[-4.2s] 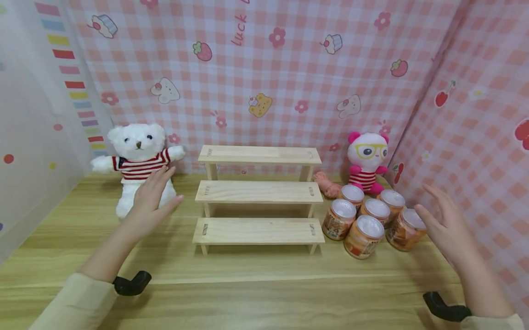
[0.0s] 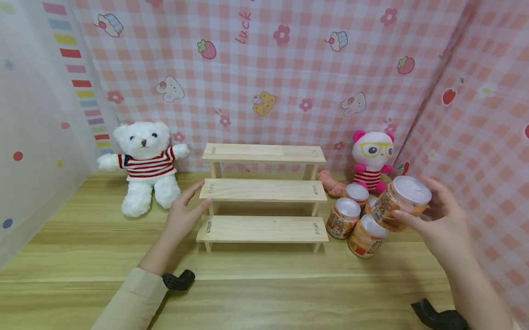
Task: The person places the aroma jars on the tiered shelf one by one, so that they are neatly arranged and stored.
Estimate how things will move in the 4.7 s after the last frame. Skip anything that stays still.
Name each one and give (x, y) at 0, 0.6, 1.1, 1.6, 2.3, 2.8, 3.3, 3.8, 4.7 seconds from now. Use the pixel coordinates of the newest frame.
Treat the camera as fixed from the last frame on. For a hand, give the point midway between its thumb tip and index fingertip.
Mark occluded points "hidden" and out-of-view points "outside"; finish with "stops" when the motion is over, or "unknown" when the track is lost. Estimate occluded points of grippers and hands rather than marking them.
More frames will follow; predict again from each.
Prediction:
orange aroma jar with white lid: (401, 204) (358, 191) (314, 181) (281, 168) (254, 145) (247, 137) stops
right hand: (398, 192) (355, 179) (312, 169) (279, 158) (250, 136) (243, 127) (241, 125) (241, 123) (260, 135)

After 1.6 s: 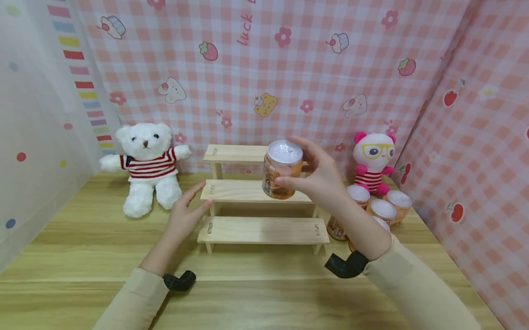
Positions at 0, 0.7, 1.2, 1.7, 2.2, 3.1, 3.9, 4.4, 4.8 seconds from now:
orange aroma jar with white lid: (282, 170) (256, 147) (248, 138) stops
right hand: (280, 159) (251, 137) (245, 128) (242, 126) (242, 125) (261, 136) (287, 177) (322, 203) (347, 214)

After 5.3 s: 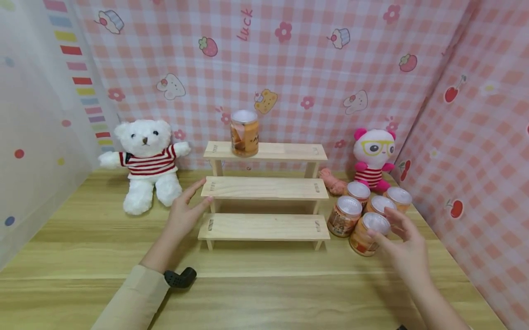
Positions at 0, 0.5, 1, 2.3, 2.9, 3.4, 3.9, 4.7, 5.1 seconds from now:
orange aroma jar with white lid: (369, 234) (369, 234) (369, 235) (373, 232) (376, 223) (361, 206) (336, 185) (301, 151) (292, 141)
right hand: (371, 217) (371, 221) (367, 224) (372, 222) (373, 213) (361, 196) (333, 175) (299, 143) (289, 133)

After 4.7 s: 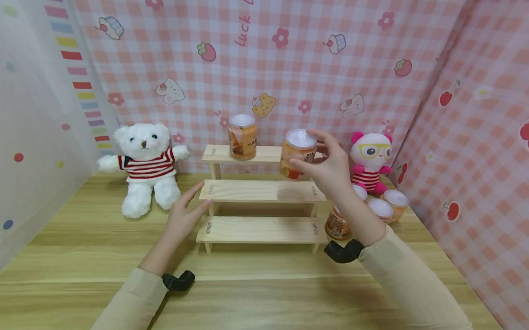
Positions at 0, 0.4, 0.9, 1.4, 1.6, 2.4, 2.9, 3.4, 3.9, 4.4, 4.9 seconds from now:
orange aroma jar with white lid: (298, 154) (288, 144) (284, 138) stops
right hand: (296, 146) (286, 136) (283, 128) (280, 129) (281, 128) (305, 144) (334, 160) (365, 175) (388, 185) (395, 191) (393, 198)

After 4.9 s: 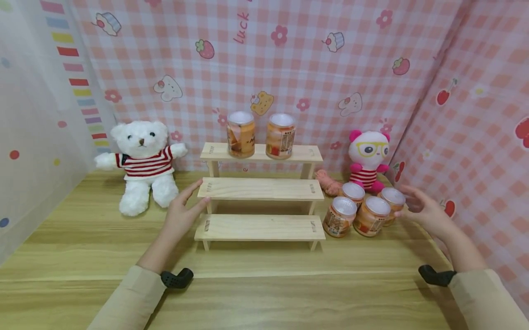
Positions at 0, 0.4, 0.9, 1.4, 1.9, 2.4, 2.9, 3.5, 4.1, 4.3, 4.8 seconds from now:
orange aroma jar with white lid: (391, 203) (391, 203) (391, 203) (393, 204) (400, 203) (405, 195) (406, 188) (392, 180) (361, 176) (346, 176) (307, 175)
right hand: (391, 196) (387, 197) (384, 198) (386, 197) (395, 195) (402, 187) (404, 180) (389, 171) (359, 166) (345, 165) (308, 164)

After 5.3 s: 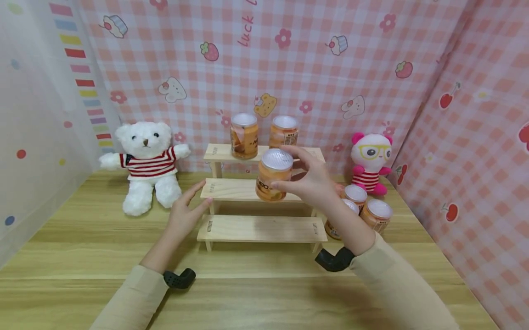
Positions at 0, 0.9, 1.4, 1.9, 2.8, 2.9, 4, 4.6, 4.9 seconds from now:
orange aroma jar with white lid: (274, 175) (244, 173) stops
right hand: (274, 165) (243, 164) (244, 164) (247, 163) (291, 178) (300, 181) (358, 201) (367, 205) (366, 208)

